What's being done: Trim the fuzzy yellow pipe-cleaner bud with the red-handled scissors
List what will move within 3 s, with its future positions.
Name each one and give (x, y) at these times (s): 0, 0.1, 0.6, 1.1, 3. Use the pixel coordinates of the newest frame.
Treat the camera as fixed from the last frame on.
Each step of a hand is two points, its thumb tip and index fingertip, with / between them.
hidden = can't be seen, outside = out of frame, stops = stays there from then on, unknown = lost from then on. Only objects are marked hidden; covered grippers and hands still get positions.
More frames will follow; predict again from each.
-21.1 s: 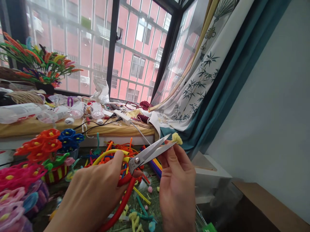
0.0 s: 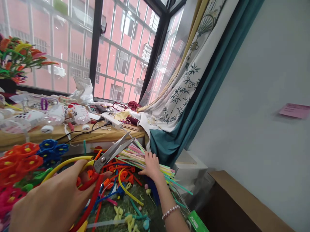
bundle of pastel plastic straws: (144, 160) (144, 160) (144, 157) (148, 154) (147, 156)
right hand: (140, 164)/(143, 156) (141, 164)/(144, 156) (143, 163)/(146, 158) (147, 156)/(150, 153) (142, 159)/(144, 154)

